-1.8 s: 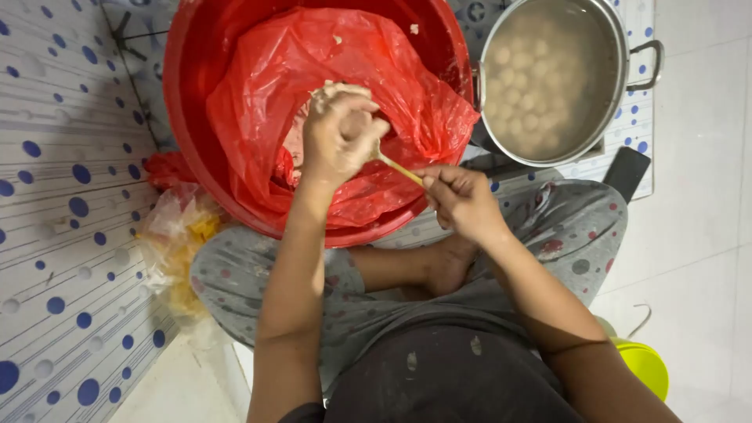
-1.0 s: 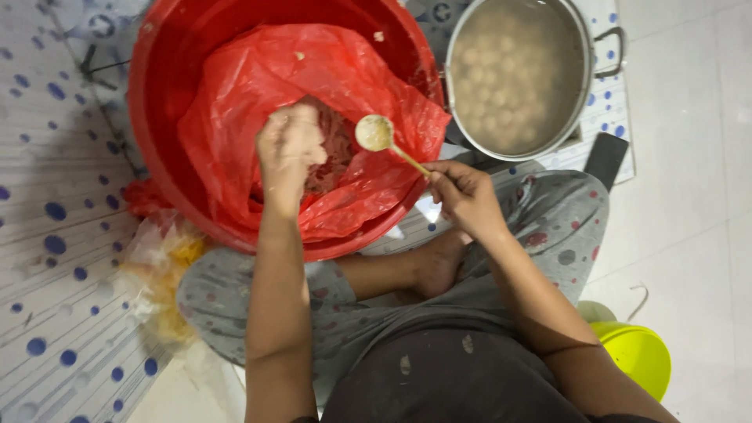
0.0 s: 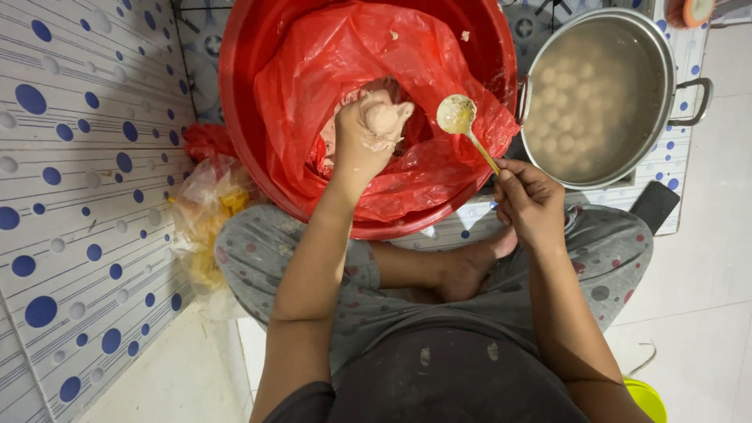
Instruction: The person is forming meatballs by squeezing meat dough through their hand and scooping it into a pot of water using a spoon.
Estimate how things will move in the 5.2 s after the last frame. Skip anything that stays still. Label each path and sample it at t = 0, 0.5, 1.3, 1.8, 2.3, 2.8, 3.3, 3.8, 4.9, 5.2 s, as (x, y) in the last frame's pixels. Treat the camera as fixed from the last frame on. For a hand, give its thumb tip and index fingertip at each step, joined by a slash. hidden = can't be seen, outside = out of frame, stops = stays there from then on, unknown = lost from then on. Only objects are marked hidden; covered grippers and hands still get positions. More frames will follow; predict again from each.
gold metal spoon: (469, 132) (472, 132) (425, 106) (438, 145) (579, 116) (421, 163) (431, 158) (471, 139) (530, 107) (507, 110)
pale pink meat dough: (376, 118) (374, 116) (373, 121) (366, 117) (368, 114) (385, 112) (360, 105) (379, 110) (379, 114) (378, 106)
pale meatball: (381, 119) (377, 116) (381, 114) (421, 131) hidden hidden hidden hidden hidden hidden
left hand: (411, 110)/(393, 122) (414, 109)/(399, 121) (417, 112)/(403, 113) (393, 121)/(389, 123) (397, 116)/(383, 124) (419, 127)/(420, 110) (369, 81)/(366, 87) (395, 95)/(374, 110) (417, 109)/(394, 130) (416, 109)/(410, 98)
right hand: (503, 172)/(496, 162) (506, 173)/(498, 163) (474, 162)/(460, 145) (479, 180)/(469, 170) (587, 161)/(584, 148) (463, 187)/(452, 180) (474, 183)/(463, 176) (505, 177)/(496, 167) (544, 161)/(536, 148) (530, 166)/(527, 149)

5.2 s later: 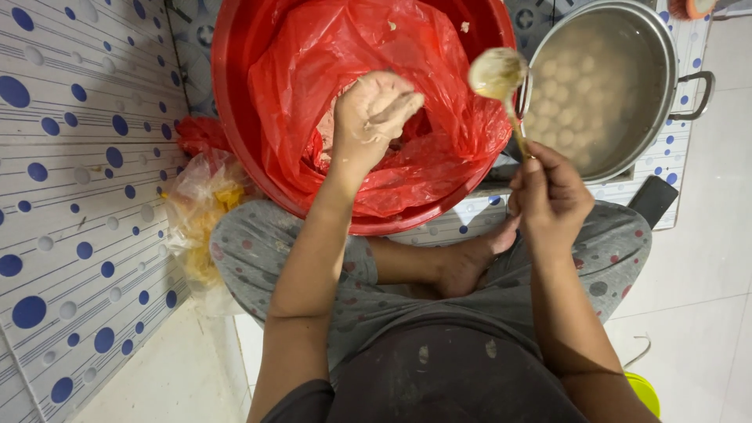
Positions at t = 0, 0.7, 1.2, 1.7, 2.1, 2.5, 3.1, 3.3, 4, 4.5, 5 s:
gold metal spoon: (509, 103) (421, 122) (563, 111) (467, 132) (429, 143) (485, 110) (502, 107) (502, 106) (502, 104) (465, 100) (410, 117)
pale pink meat dough: (376, 99) (361, 111) (359, 111) (394, 111) (383, 103) (356, 96) (381, 102) (374, 106) (372, 110) (375, 104) (356, 116)
pale meatball: (387, 109) (392, 108) (550, 89) hidden hidden hidden hidden hidden hidden hidden hidden
left hand: (416, 102)/(409, 91) (398, 115)/(397, 113) (393, 121)/(383, 121) (426, 124)/(420, 117) (415, 106)/(414, 116) (379, 70)/(365, 76) (417, 107)/(409, 97) (416, 110)/(397, 118) (412, 105)/(391, 124) (425, 116)/(407, 92) (395, 116)/(391, 115)
right hand: (531, 161)/(528, 144) (458, 169)/(446, 155) (577, 154)/(569, 144) (501, 171)/(497, 168) (472, 167)/(460, 160) (522, 153)/(512, 143) (537, 149)/(527, 139) (538, 151)/(527, 136) (538, 147)/(528, 136) (511, 161)/(498, 136) (448, 164)/(433, 150)

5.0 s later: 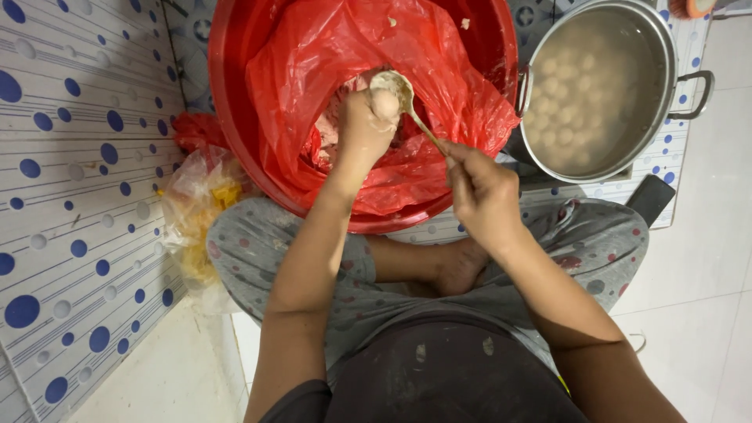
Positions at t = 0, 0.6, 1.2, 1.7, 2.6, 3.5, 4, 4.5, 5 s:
gold metal spoon: (412, 113) (621, 104) (620, 101) (587, 115) (548, 105) (529, 106) (392, 127) (451, 140) (624, 96)
pale pink meat dough: (356, 112) (358, 112) (363, 115) (337, 108) (352, 121) (355, 120) (348, 127) (355, 109) (359, 108)
pale meatball: (385, 105) (612, 81) hidden hidden hidden hidden hidden hidden hidden
pale meatball: hidden hidden hidden hidden (353, 125) (357, 125) (358, 125) (432, 121) hidden
left hand: (396, 112)/(392, 111) (382, 132)/(367, 120) (379, 126)/(381, 126) (363, 97)/(347, 91) (387, 126)/(373, 134) (392, 120)/(384, 113) (384, 124)/(377, 126) (379, 125)/(371, 121) (368, 114)/(360, 121)
right hand: (450, 161)/(436, 146) (630, 142)/(624, 133) (628, 136)/(625, 127) (599, 159)/(596, 148) (567, 154)/(559, 140) (555, 158)/(551, 143) (444, 176)/(425, 158) (493, 183)/(484, 166) (621, 143)/(625, 126)

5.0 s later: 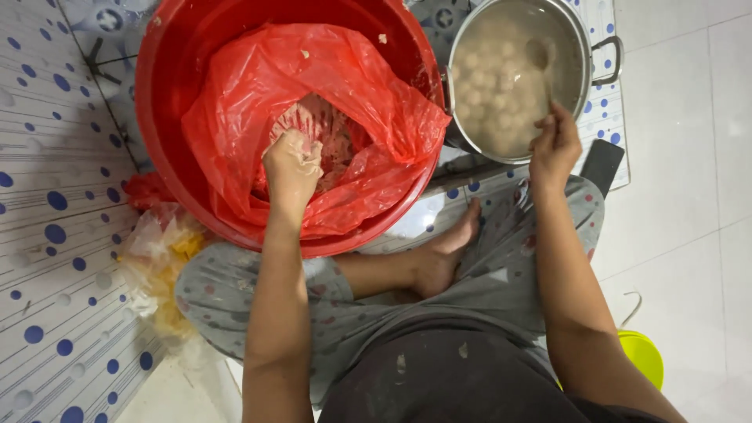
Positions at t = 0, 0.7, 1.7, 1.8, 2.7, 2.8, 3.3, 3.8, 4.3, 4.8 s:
gold metal spoon: (544, 76) (353, 176) (413, 116) (414, 116) (413, 119) (401, 126) (325, 157) (446, 139) (581, 91) (586, 78)
pale pink meat dough: (301, 139) (306, 137) (287, 150) (286, 152) (289, 151) (284, 152) (298, 156) (309, 142) (306, 137) (299, 145)
pale meatball: hidden hidden (290, 151) (289, 155) (300, 153) (301, 153) (306, 153) (425, 122) hidden hidden
left hand: (311, 142)/(305, 150) (333, 141)/(336, 142) (327, 144)/(310, 145) (320, 142)/(308, 154) (312, 137)/(315, 143) (332, 147)/(316, 138) (332, 150)/(325, 153) (334, 155)/(328, 153) (326, 144)/(307, 155) (353, 130)/(346, 121)
right hand: (553, 120)/(552, 104) (393, 187)/(380, 181) (458, 153)/(447, 139) (458, 153)/(446, 141) (458, 157)/(447, 145) (449, 164)/(436, 150) (384, 195)/(361, 183) (480, 171)/(478, 181) (590, 124)/(587, 107) (596, 115)/(590, 105)

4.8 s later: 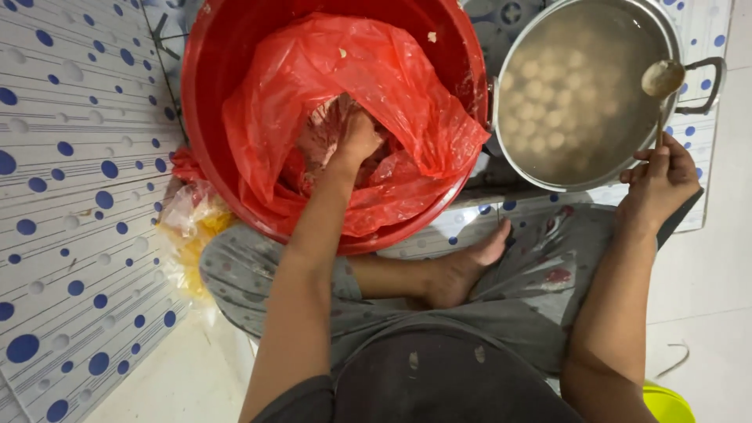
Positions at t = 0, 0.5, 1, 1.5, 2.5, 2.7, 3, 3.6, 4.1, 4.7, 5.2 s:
gold metal spoon: (662, 103) (657, 91) (657, 100) (643, 103) (604, 107) (576, 107) (564, 109) (555, 111) (515, 120) (340, 131) (388, 155)
pale pink meat dough: (331, 135) (333, 143) (338, 132) (312, 157) (325, 140) (323, 140) (315, 133) (320, 136) (317, 126) (316, 137) (331, 128)
pale meatball: hidden hidden hidden hidden hidden hidden hidden hidden (319, 125) (323, 130) (366, 141)
left hand: (387, 126)/(382, 116) (385, 138)/(380, 126) (353, 163)/(351, 159) (308, 148)/(302, 135) (345, 125)/(336, 123) (344, 124)/(327, 121) (330, 110)/(331, 139) (339, 126)/(343, 143) (359, 133)/(337, 128) (358, 132)/(345, 138) (361, 137)/(358, 126)
right hand: (664, 148)/(659, 136) (661, 137)/(658, 127) (655, 143)/(651, 135) (644, 144)/(644, 135) (610, 163)/(605, 146) (587, 165)/(583, 149) (577, 166)/(571, 152) (569, 168)/(564, 154) (533, 177)/(529, 160) (393, 180)/(373, 166) (434, 189)/(426, 177)

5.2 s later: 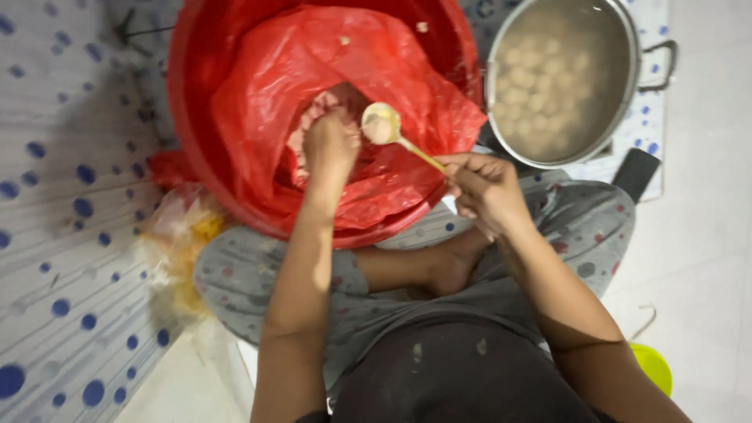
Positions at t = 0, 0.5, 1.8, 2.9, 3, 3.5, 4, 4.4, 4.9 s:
gold metal spoon: (401, 141) (594, 50) (612, 100) (536, 94) (537, 95) (535, 97) (472, 107) (362, 120) (414, 144)
pale pink meat dough: (325, 123) (323, 127) (333, 145) (328, 126) (330, 132) (333, 128) (331, 118) (322, 130) (328, 126)
pale meatball: (377, 128) (578, 36) hidden hidden hidden hidden hidden hidden hidden
pale meatball: hidden hidden hidden hidden (321, 123) (332, 124) (332, 123) (332, 123) (393, 128)
left hand: (357, 131)/(353, 120) (337, 157)/(332, 116) (351, 125)/(333, 133) (351, 114)/(345, 114) (356, 116)/(337, 124) (367, 124)/(351, 124) (370, 129)/(355, 108) (365, 112)/(353, 117) (366, 128)/(360, 127)
right hand: (449, 171)/(439, 161) (603, 83)/(597, 71) (616, 150)/(612, 139) (563, 140)/(555, 129) (562, 139)/(555, 129) (561, 143)/(552, 131) (509, 159)/(501, 141) (415, 168)/(398, 153) (456, 177)/(446, 164)

